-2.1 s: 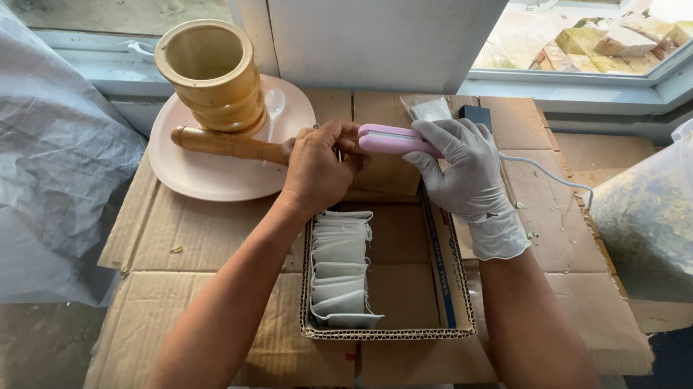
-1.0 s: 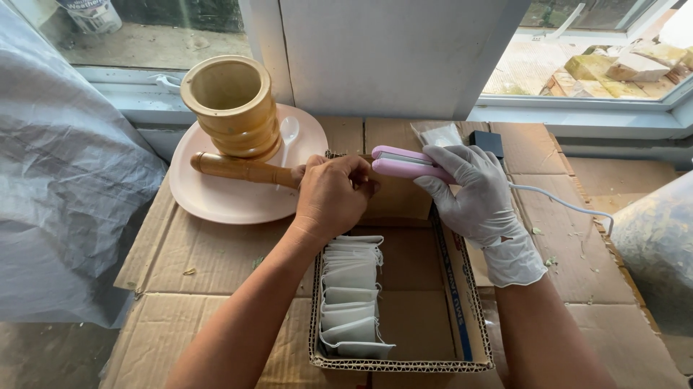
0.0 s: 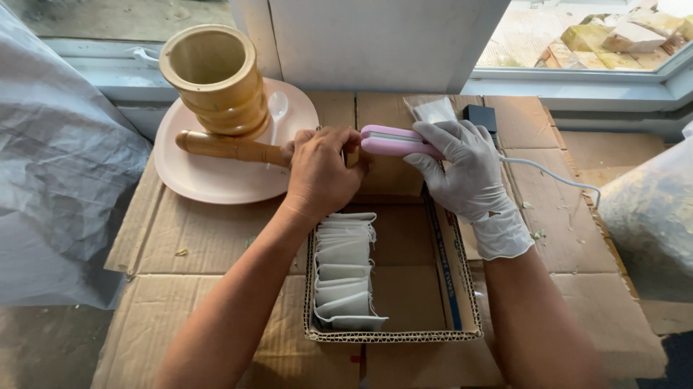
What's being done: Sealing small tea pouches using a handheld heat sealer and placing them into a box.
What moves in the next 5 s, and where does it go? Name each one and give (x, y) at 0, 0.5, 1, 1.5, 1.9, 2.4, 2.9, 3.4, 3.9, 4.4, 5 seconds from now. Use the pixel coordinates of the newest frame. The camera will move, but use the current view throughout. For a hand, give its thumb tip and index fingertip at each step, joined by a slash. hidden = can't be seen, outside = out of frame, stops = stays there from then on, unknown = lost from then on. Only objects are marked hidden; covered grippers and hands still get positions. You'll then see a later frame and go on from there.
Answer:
pink handheld heat sealer: (414, 143) (415, 143) (421, 144) (426, 145) (427, 144) (455, 133) (563, 159) (586, 179) (577, 190) (574, 197) (573, 187)
left hand: (366, 160)/(361, 150) (369, 163)/(363, 149) (371, 164)/(364, 146) (380, 178)/(366, 127) (383, 172)/(365, 129) (398, 166)/(372, 102) (474, 172)/(472, 94) (512, 189)/(526, 162) (517, 197)/(515, 182) (515, 206)/(515, 183) (518, 200)/(512, 174)
right hand: (407, 153)/(415, 127) (407, 155)/(416, 126) (405, 157)/(414, 126) (405, 158)/(416, 126) (404, 159)/(416, 123) (412, 151)/(431, 112) (489, 178)/(519, 132) (524, 198)/(547, 168) (529, 207)/(544, 188) (527, 212)/(534, 192) (527, 203)/(529, 177)

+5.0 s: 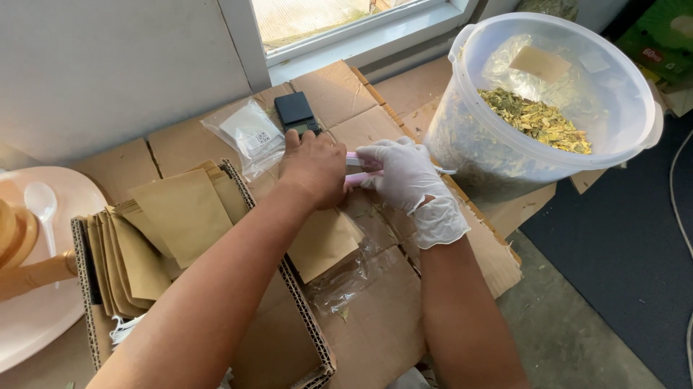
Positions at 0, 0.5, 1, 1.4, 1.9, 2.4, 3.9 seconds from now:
pink handheld heat sealer: (362, 169) (339, 184) (271, 240) stops
brown paper pouch: (182, 214) (182, 214) (182, 214) (186, 222) (158, 203) (183, 221) (190, 214)
left hand: (349, 184)/(336, 158) (294, 177)/(284, 145) (147, 229)/(131, 197) (149, 222)/(114, 180) (143, 227)/(130, 198) (147, 236)/(152, 211) (166, 238)/(146, 222)
right hand: (358, 182)/(349, 155) (331, 176)/(325, 144) (182, 220)/(164, 177) (190, 191)/(194, 177) (166, 171)/(176, 158) (187, 209)/(165, 176) (218, 219)/(203, 167)

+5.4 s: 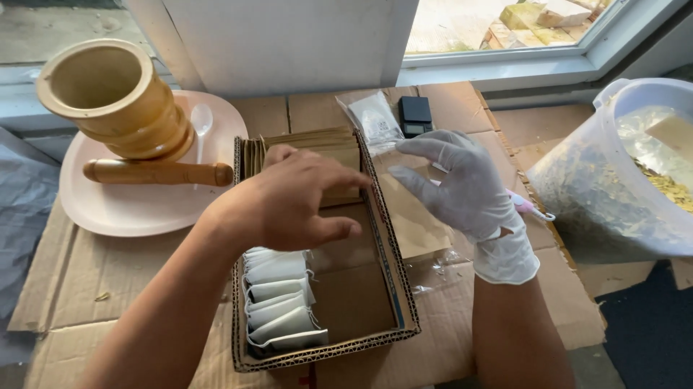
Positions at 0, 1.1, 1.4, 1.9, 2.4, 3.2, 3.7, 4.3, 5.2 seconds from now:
pink handheld heat sealer: (514, 201) (514, 201) (514, 201) (514, 201) (514, 201) (514, 201) (514, 201) (494, 181) (505, 158)
white tea bag: hidden (296, 215) (322, 180) (317, 185) (317, 182) (320, 180) (333, 174) (317, 177) (317, 177)
left hand: (360, 230)/(373, 186) (270, 215)/(276, 192) (283, 194)/(286, 174) (299, 181)/(299, 182) (300, 180)/(298, 169) (309, 180)/(319, 154) (348, 185)/(347, 164) (501, 184)/(469, 181) (467, 162)/(468, 134)
right hand: (393, 173)/(397, 148) (303, 216)/(292, 210) (329, 182)/(324, 180) (331, 180)/(330, 174) (335, 166)/(334, 151) (356, 146)/(351, 131) (378, 179)/(375, 145) (469, 201)/(476, 166) (444, 180)/(456, 132)

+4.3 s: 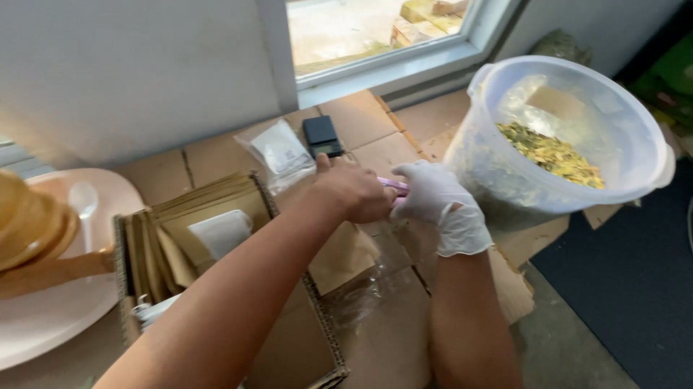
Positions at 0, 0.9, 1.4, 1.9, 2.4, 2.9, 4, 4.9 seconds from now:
pink handheld heat sealer: (398, 191) (390, 177) (139, 252) (162, 235) (162, 236) (137, 243) (119, 253) (112, 252)
white tea bag: (222, 233) (222, 233) (222, 233) (221, 239) (216, 234) (209, 233) (212, 235) (199, 236)
left hand: (402, 196)/(380, 194) (363, 184)/(362, 152) (176, 245)/(164, 232) (205, 241)/(198, 226) (186, 229)/(184, 224) (189, 229)/(185, 228) (198, 231)/(194, 227) (190, 220)/(180, 209)
right hand: (392, 209)/(392, 172) (351, 203)/(351, 152) (237, 243)/(214, 182) (243, 232)/(226, 185) (235, 228)/(223, 193) (228, 231)/(215, 189) (217, 236)/(203, 197) (218, 216)/(211, 193)

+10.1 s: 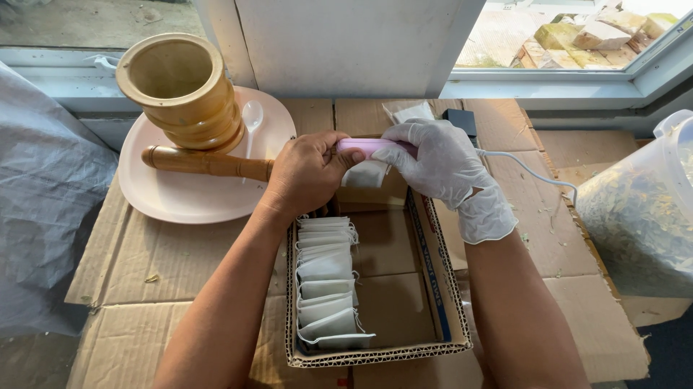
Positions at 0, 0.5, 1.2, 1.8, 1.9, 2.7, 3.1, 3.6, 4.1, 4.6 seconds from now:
pink handheld heat sealer: (389, 148) (389, 149) (392, 146) (397, 142) (399, 142) (408, 141) (461, 148) (551, 206) (530, 210) (524, 206)
left hand: (363, 147)/(356, 146) (363, 151)/(353, 146) (366, 159)/(350, 127) (370, 155)/(350, 121) (363, 152)/(348, 122) (366, 154)/(354, 109) (413, 158)/(406, 99) (522, 218)/(520, 181) (487, 203)/(482, 202) (482, 196)/(483, 197)
right hand: (378, 151)/(379, 142) (380, 152)/(379, 140) (382, 158)/(385, 137) (382, 155)/(386, 130) (383, 154)/(388, 128) (399, 171)/(399, 115) (440, 186)/(454, 123) (532, 227)/(546, 187) (515, 229)/(530, 194) (509, 227)/(531, 190)

